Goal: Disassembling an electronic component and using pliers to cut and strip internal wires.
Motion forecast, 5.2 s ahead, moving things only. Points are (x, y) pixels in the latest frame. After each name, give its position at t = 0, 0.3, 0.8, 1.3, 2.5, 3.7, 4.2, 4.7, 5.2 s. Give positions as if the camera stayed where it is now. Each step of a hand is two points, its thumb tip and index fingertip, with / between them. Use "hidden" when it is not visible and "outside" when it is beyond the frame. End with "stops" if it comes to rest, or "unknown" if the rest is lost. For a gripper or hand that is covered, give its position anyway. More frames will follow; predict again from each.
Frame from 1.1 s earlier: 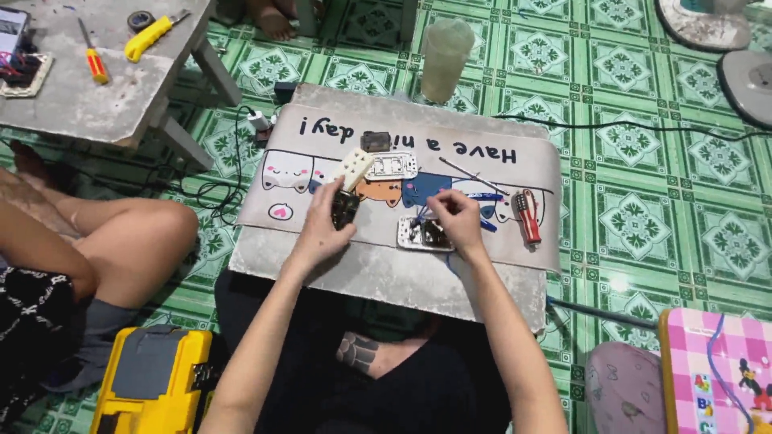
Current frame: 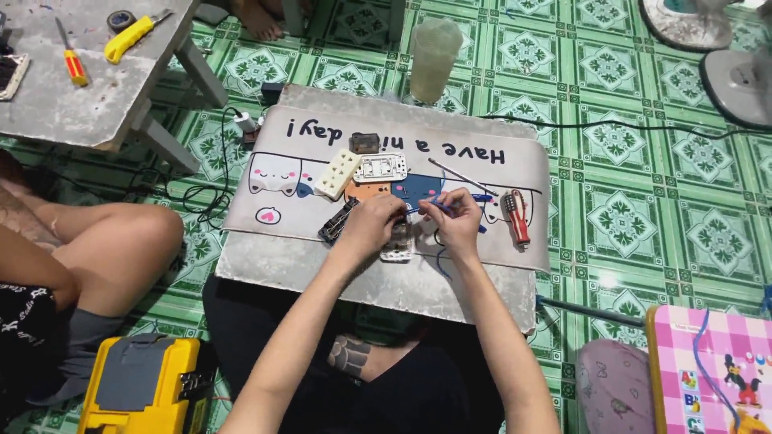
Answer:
white socket plate with blue wires: (397, 239) (383, 243) (389, 248) (388, 242) (388, 225) (386, 190) (381, 174) stops
thin metal screwdriver: (463, 177) (463, 177) (463, 177) (463, 177) (463, 177) (456, 171) (454, 181) (429, 237) (426, 214)
left hand: (397, 214)/(404, 212) (390, 220)/(401, 216) (428, 231)/(433, 205) (432, 206)/(434, 208) (412, 180)/(421, 168) (392, 173)/(387, 161) (379, 156)/(372, 137) stops
right hand: (420, 201)/(443, 207) (438, 198)/(464, 185) (441, 193)/(456, 185) (457, 192)/(458, 186) (439, 193)/(442, 181) (477, 190)/(470, 176) (464, 187)/(461, 184) (440, 240)/(438, 238) (434, 221)/(434, 220)

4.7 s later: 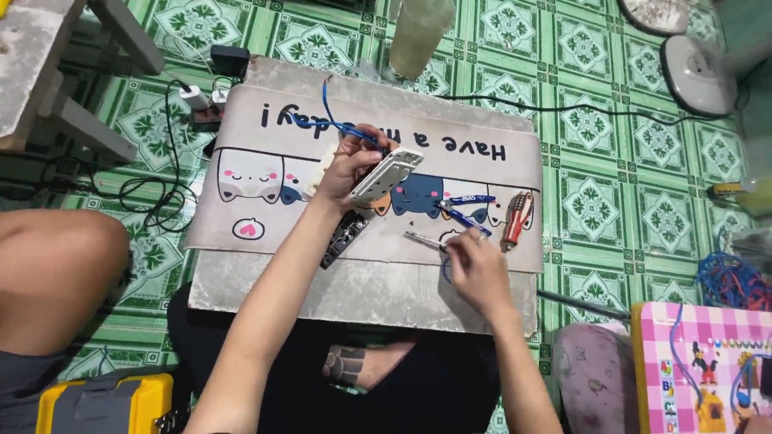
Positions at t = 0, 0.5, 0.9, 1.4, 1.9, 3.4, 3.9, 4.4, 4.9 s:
white socket plate with blue wires: (386, 175) (391, 176) (393, 177) (392, 175) (393, 176) (405, 240) (405, 240) (422, 244) (442, 247)
thin metal screwdriver: (438, 247) (433, 222) (425, 216) (410, 219) (437, 213) (470, 198) (474, 188) (537, 245) (521, 276)
left hand: (383, 156)/(375, 132) (390, 159)/(382, 135) (393, 161)/(386, 136) (390, 156)/(383, 133) (393, 160)/(386, 137) (412, 183)/(425, 174) (399, 205)/(421, 205) (427, 265)/(435, 231) (443, 268)/(449, 232)
right hand: (447, 249)/(446, 247) (440, 228)/(440, 227) (434, 224)/(433, 222) (413, 225)/(412, 221) (444, 222)/(443, 217) (462, 195)/(466, 194) (471, 189)/(476, 189) (500, 236)/(510, 235) (504, 265)/(508, 268)

